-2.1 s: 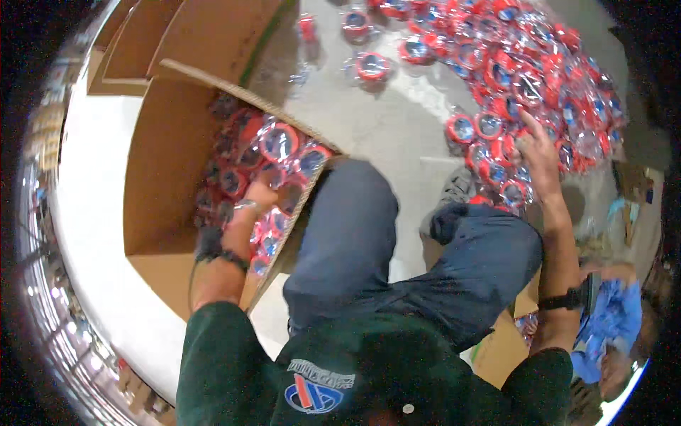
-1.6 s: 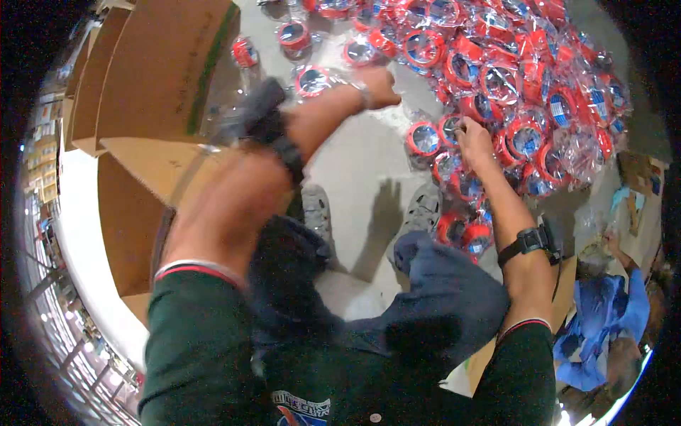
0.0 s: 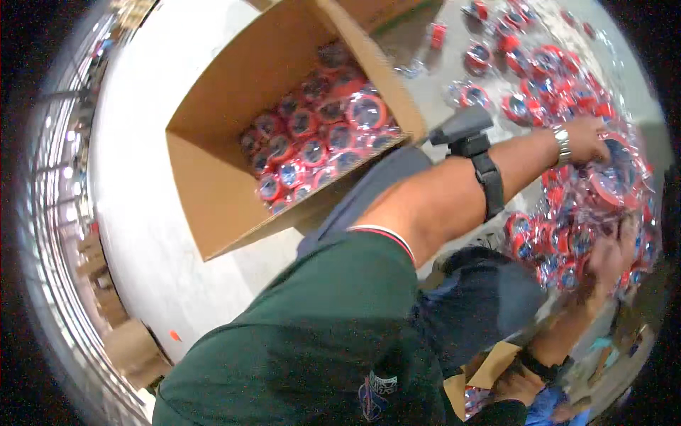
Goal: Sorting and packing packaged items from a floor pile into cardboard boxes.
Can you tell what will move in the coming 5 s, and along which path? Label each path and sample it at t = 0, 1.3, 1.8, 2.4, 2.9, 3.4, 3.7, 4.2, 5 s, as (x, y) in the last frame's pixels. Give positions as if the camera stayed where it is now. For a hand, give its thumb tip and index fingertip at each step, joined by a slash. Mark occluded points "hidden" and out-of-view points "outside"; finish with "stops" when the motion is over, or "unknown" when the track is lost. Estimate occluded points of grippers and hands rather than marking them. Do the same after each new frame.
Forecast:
bunch of wrapped red tape rolls: (611, 173) (338, 131) stops
bunch of wrapped red tape rolls: hidden (593, 198) (590, 204) (607, 189) (310, 135) (294, 93) (320, 101) (314, 105) hidden
left hand: (597, 163)/(606, 151) (503, 53)/(509, 38) (586, 209)/(578, 197) (607, 181)/(612, 164) (310, 139)/(330, 81) (290, 102)/(292, 81) (317, 103)/(316, 104) (308, 101)/(301, 101) (514, 225)/(513, 202)
right hand: (625, 224)/(625, 208) (609, 229)/(611, 226) (607, 219)/(608, 217) (625, 226)/(621, 202) (435, 123)/(432, 112) (501, 151)/(496, 141) (599, 256)/(598, 244) (550, 261)/(548, 257) (514, 252)/(513, 252)

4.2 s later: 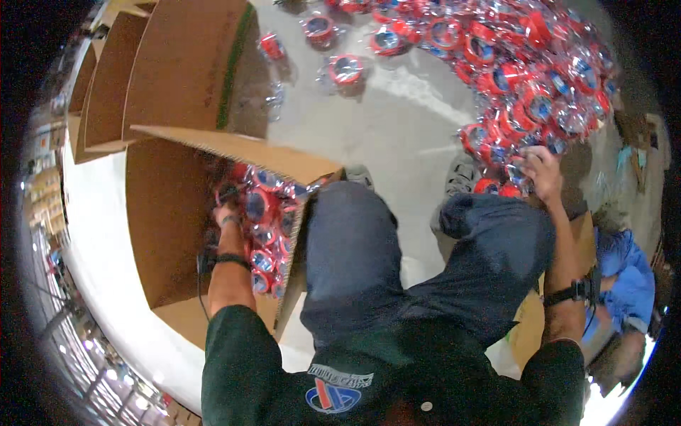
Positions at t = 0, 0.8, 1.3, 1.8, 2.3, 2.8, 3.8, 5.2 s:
red tape roll in clear wrap: (476, 137) (470, 133) (469, 142) (482, 122) (133, 206) (226, 202) hidden hidden
left hand: (220, 196)/(216, 199) (469, 139)/(452, 119) (478, 147)/(455, 128) (502, 112)/(485, 107) (144, 205)/(118, 209) (236, 202)/(230, 205) (260, 159)/(255, 159) (244, 176)/(232, 162)
right hand: (525, 151)/(520, 148) (489, 159)/(487, 160) (485, 165)/(483, 164) (509, 151)/(504, 148) (536, 132)/(525, 124) (547, 141)/(540, 137) (547, 145)/(540, 139) (528, 150)/(520, 141)

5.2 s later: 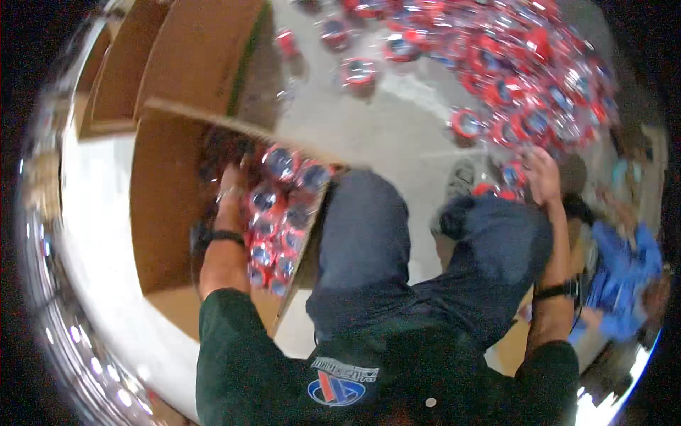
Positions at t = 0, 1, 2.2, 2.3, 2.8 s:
red tape roll in loose clear wrap: (507, 132) (513, 135) (511, 145) (518, 137) (367, 343)
left hand: (268, 158)/(258, 144) (512, 140)/(504, 124) (508, 137)/(501, 138) (510, 130)/(508, 131) (350, 244)/(364, 189)
right hand: (540, 164)/(534, 155) (531, 160)/(531, 156) (533, 167)/(531, 159) (541, 158)/(540, 151) (522, 300)/(514, 291)

